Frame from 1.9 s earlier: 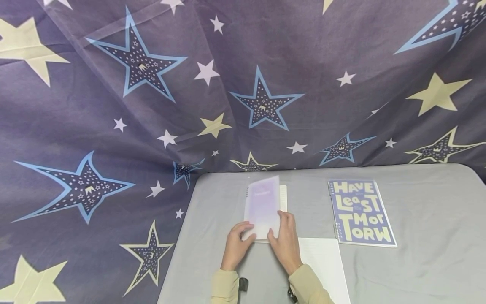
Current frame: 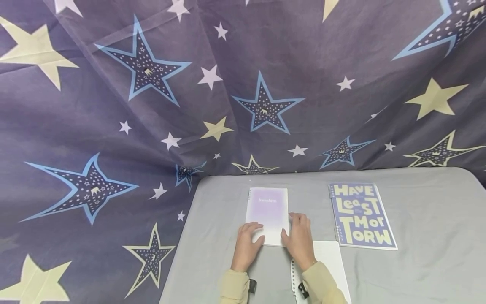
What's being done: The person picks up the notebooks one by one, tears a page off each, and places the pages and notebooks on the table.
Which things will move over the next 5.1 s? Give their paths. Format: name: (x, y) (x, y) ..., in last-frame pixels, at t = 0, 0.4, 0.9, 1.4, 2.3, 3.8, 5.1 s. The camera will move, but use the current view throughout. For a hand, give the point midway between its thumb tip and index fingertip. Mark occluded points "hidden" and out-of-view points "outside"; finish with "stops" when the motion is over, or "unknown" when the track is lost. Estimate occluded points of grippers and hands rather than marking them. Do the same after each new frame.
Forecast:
left hand: (258, 231) (283, 236) (300, 236) (314, 236) (342, 239) (345, 234) (344, 235)
right hand: (281, 221) (301, 216) (314, 227) (322, 230) (371, 233) (380, 233) (378, 222)

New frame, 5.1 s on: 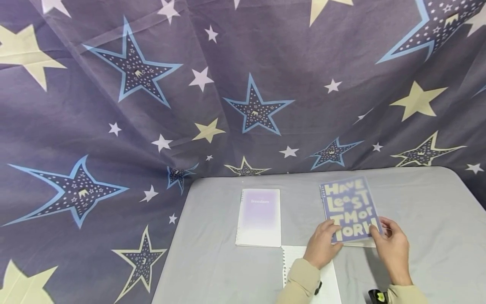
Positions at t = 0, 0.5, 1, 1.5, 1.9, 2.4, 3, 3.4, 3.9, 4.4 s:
blue spiral notebook with large lettering: (350, 211) (348, 210) (344, 209) (341, 211) (337, 214) (327, 213) stops
left hand: (334, 234) (335, 232) (332, 230) (327, 227) (315, 217) (299, 207) (288, 211) (285, 215) (281, 221) (280, 227)
right hand: (367, 221) (358, 217) (343, 215) (331, 217) (320, 223) (311, 226) (305, 231) (304, 233) (302, 238) (302, 243)

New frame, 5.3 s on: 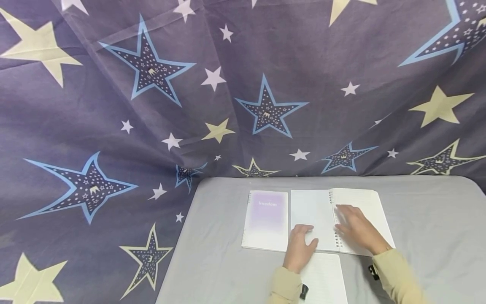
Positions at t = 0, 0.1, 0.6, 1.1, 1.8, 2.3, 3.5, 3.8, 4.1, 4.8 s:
white lined notebook page: (365, 216) (365, 216) (365, 216) (365, 216) (359, 216) (357, 218) (357, 216) (352, 220) (346, 224) (343, 236)
left hand: (308, 231) (313, 232) (320, 235) (321, 236) (321, 235) (328, 231) unknown
right hand: (328, 214) (329, 209) (327, 195) (330, 196) (359, 192) (345, 205) (335, 228) (334, 232) (337, 235) (350, 243)

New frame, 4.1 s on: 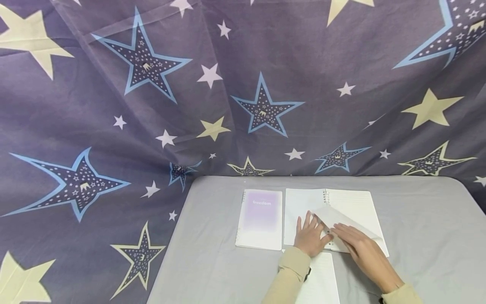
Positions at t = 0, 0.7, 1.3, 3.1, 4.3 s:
white lined notebook page: (344, 222) (343, 234) (356, 244) (363, 294) (375, 280)
left hand: (322, 224) (323, 228) (322, 224) (322, 224) (343, 273)
right hand: (330, 234) (343, 242) (374, 252) (381, 282) (398, 252)

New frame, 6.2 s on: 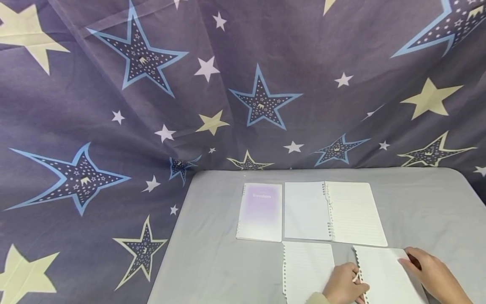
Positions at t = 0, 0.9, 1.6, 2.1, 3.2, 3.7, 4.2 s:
left hand: (358, 281) (341, 264) (307, 230) (289, 218) (280, 214) (276, 210) (278, 208)
right hand: (392, 258) (390, 243) (343, 233) (320, 230) (315, 229) stops

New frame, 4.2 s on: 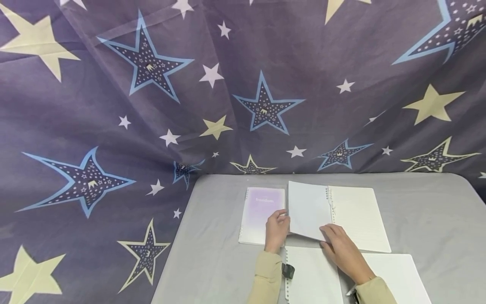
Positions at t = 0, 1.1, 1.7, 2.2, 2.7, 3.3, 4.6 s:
blue spiral notebook with large lettering: (330, 215) (333, 215) (337, 216) (343, 215) (346, 214) (350, 213) (357, 214)
left hand: (281, 212) (293, 205) (303, 206) (318, 212) (328, 219) (336, 226) (338, 238)
right hand: (314, 233) (311, 229) (310, 221) (319, 221) (332, 222) (349, 224) (375, 236)

